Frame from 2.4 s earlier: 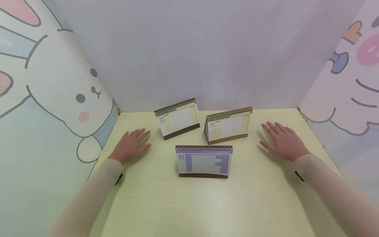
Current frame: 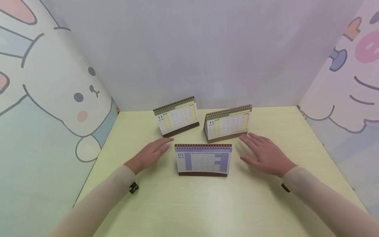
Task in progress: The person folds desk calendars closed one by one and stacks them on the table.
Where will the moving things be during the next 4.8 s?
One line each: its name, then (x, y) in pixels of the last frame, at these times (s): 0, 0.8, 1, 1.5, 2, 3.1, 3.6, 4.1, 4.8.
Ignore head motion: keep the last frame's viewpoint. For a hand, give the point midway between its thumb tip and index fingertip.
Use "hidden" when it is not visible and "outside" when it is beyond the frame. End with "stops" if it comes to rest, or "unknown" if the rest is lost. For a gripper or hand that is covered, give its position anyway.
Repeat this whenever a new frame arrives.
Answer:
left hand: (170, 143) (174, 145) (173, 146) (174, 148) (175, 148) (176, 146) (175, 144) (175, 140) (175, 136)
right hand: (242, 148) (234, 157) (232, 159) (230, 160) (229, 160) (227, 161) (228, 159) (223, 156) (230, 144)

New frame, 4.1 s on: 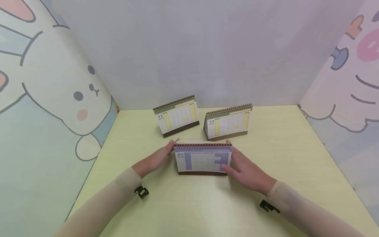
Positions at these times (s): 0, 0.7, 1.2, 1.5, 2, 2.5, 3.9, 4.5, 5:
left hand: (175, 139) (175, 136) (174, 131) (174, 129) (172, 125) stops
right hand: (223, 155) (230, 143) (232, 138) (232, 137) (232, 137) (236, 150) (234, 158) stops

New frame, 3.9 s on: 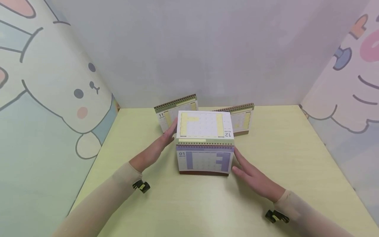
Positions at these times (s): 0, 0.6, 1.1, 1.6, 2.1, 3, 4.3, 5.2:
left hand: (173, 122) (173, 121) (172, 121) (171, 121) (171, 121) (169, 123) (167, 127) (167, 130)

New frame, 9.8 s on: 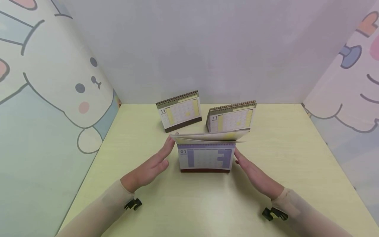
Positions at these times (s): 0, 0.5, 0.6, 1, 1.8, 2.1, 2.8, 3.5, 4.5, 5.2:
left hand: (171, 149) (173, 150) (174, 150) (174, 155) (174, 163) (174, 159) (185, 152) (189, 153) (188, 150) (187, 147)

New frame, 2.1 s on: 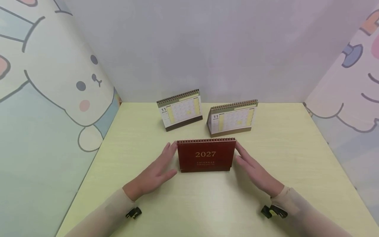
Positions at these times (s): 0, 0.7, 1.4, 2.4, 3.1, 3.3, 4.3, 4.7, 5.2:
red 2027 desk calendar: (206, 155) (206, 156) (206, 155) (206, 153) (207, 148) (207, 149) (210, 156) (213, 160) (214, 164)
left hand: (175, 157) (185, 151) (190, 152) (189, 149) (188, 146) (189, 146) (192, 149) (195, 152) (195, 155)
right hand: (236, 148) (229, 148) (223, 153) (225, 155) (227, 153) (227, 153) (232, 165) (234, 167) (234, 166)

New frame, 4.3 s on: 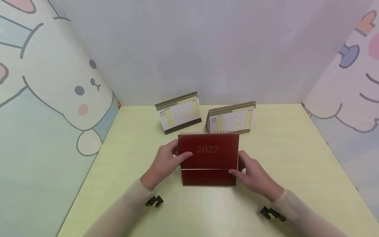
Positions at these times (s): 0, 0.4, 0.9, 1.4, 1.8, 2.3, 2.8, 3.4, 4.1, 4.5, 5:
red 2027 desk calendar: (208, 158) (212, 162) (212, 166) (214, 170) (214, 172) (214, 176) (213, 179) (211, 179) (212, 181) stops
left hand: (190, 151) (193, 154) (194, 157) (195, 161) (196, 161) (197, 166) (197, 167) (194, 171) (194, 175) (196, 175) (196, 178)
right hand: (231, 167) (233, 169) (233, 168) (234, 171) (234, 172) (234, 177) (233, 182) (230, 182) (231, 187) stops

